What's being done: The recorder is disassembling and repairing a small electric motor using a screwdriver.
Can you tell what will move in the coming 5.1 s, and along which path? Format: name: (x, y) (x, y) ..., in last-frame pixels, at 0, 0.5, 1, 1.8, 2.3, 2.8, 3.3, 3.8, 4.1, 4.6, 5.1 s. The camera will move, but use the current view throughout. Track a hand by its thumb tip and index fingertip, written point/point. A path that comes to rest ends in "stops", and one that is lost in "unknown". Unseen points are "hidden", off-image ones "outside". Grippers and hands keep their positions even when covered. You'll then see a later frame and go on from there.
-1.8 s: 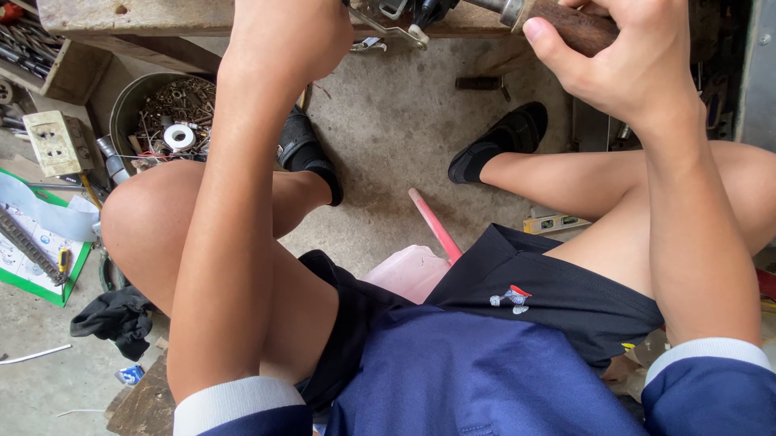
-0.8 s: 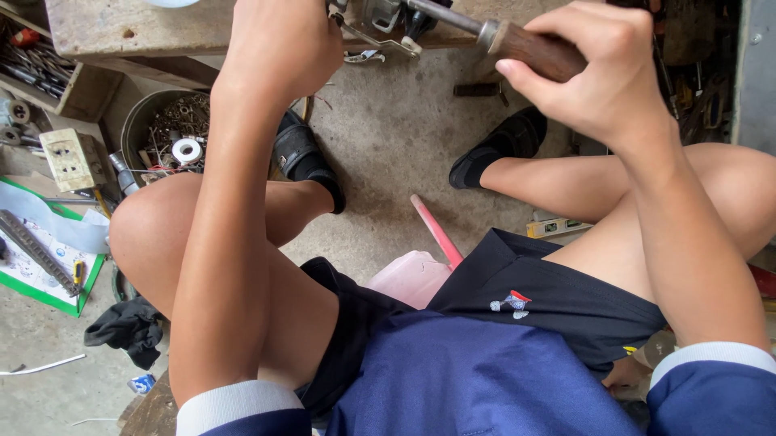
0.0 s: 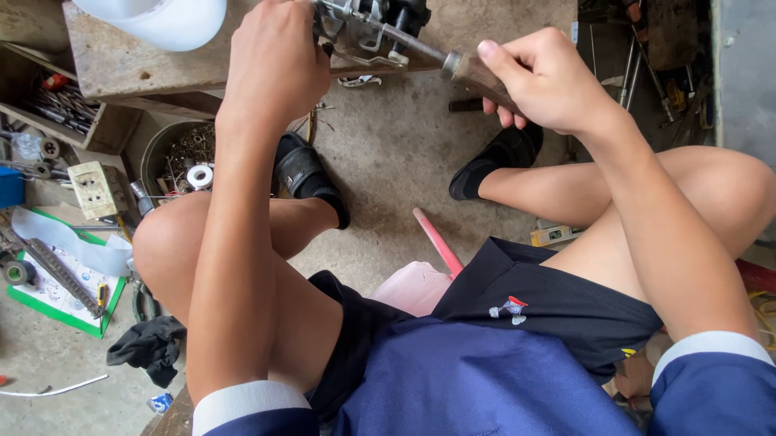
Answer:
wooden-handled screwdriver: (451, 63) (452, 64) (452, 69) (451, 63) (450, 64) (442, 72) (425, 99) (383, 137) (357, 146) (323, 115) (330, 107)
small metal electric motor: (370, 18) (365, 11) (366, 14) (363, 13) (363, 14) (365, 10) (359, 31) (373, 51) (380, 54) (369, 50) (389, 51)
left hand: (306, 50)/(309, 16) (311, 50)/(304, 39) (310, 52)/(306, 38) (307, 54)/(306, 42) (310, 53)/(307, 35) (343, 16)/(325, 7) (387, 83)/(415, 101) (376, 109)/(393, 129) (349, 115)/(373, 132) (328, 95)/(323, 114) (331, 96)/(338, 119)
right hand: (475, 67)/(485, 88) (465, 84)/(476, 64) (461, 85)/(466, 71) (460, 84)/(474, 62) (456, 86)/(469, 62) (447, 99)/(463, 68) (432, 123)/(444, 104) (415, 115)/(421, 98) (386, 119)/(398, 75) (392, 113)/(398, 106) (396, 130)/(411, 105)

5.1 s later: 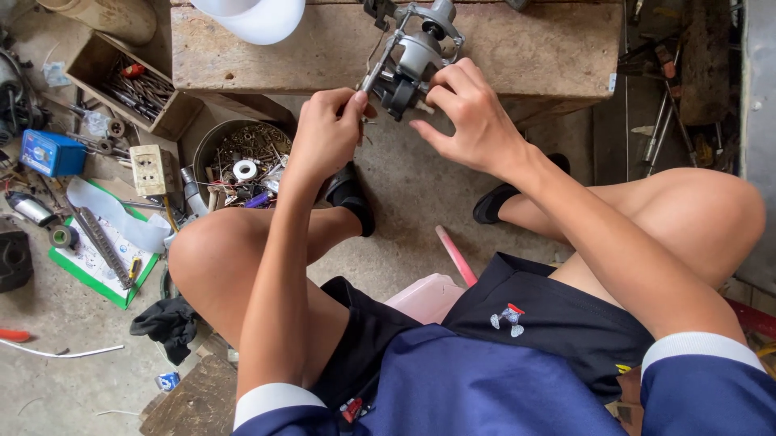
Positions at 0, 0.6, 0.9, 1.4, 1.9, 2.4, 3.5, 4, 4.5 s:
wooden-handled screwdriver: (359, 99) (376, 137) (386, 138) (399, 146) (403, 141) (389, 131) (378, 140) (377, 130) (379, 126)
small metal electric motor: (418, 55) (429, 59) (436, 59) stops
left hand: (361, 90)/(365, 112) (378, 109)/(397, 133) (385, 113)/(403, 135) (394, 116)/(416, 136) (372, 132)/(390, 133) (377, 202)/(362, 185) (357, 197)/(363, 198) (367, 198)/(348, 179) (380, 196)/(359, 172)
right hand: (417, 128)/(433, 107) (407, 124)/(439, 91) (417, 116)/(448, 92) (422, 164)/(438, 169) (391, 195)/(386, 197) (387, 156)/(378, 171) (374, 154)/(368, 146) (378, 144)/(367, 144) (375, 145)/(367, 145)

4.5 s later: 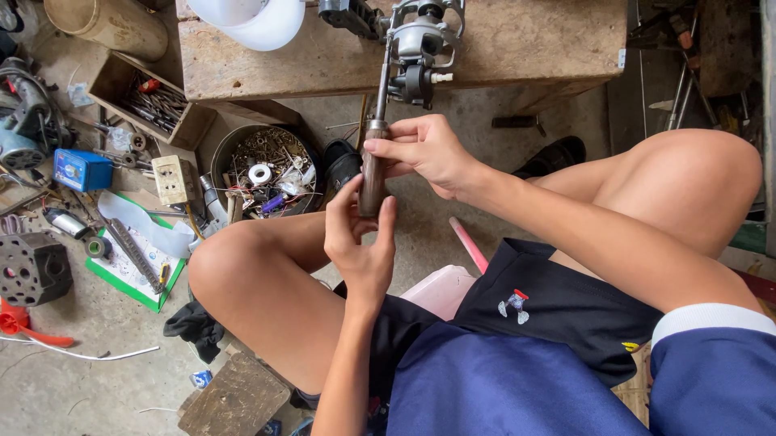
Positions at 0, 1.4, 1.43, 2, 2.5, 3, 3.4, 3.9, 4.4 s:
wooden-handled screwdriver: (377, 127) (369, 129) (370, 129) (364, 133) (360, 130) (353, 123) (345, 119) (340, 113) (291, 86)
small metal electric motor: (420, 40) (420, 40) (420, 40) (420, 40) (420, 40) (420, 40) (420, 40) (420, 40) (406, 54)
left hand: (381, 198)/(359, 176) (364, 196)/(349, 178) (360, 198)/(350, 181) (341, 192)/(347, 181) (332, 189)/(338, 181) (314, 175)/(325, 172) (306, 174)/(318, 169) (303, 159)/(315, 156) (241, 129)/(251, 119)
right hand: (375, 146)/(368, 146) (370, 153)/(363, 159) (371, 154)/(362, 159) (361, 154)/(354, 155) (349, 145)/(346, 149) (347, 123)/(340, 132) (344, 120)/(336, 131) (344, 124)/(346, 133) (395, 76)/(422, 46)

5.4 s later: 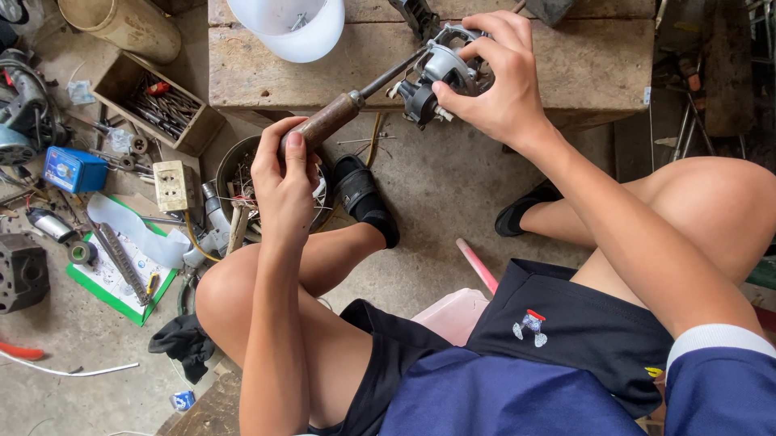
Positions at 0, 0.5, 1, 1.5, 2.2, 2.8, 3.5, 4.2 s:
wooden-handled screwdriver: (353, 101) (353, 98) (355, 101) (355, 101) (357, 105) (372, 115) (383, 113) (385, 131)
left hand: (297, 131)/(307, 122) (298, 131)/(308, 122) (300, 132)/(310, 123) (301, 132)/(310, 122) (286, 125)/(306, 116) (348, 152)/(342, 129) (344, 133)/(341, 129) (375, 162)/(361, 151)
right hand: (446, 89)/(465, 71) (445, 90)/(465, 70) (446, 88)/(465, 67) (446, 89)/(465, 67) (440, 98)/(461, 79) (433, 91)/(463, 82) (441, 79)/(465, 58) (451, 88)/(453, 20)

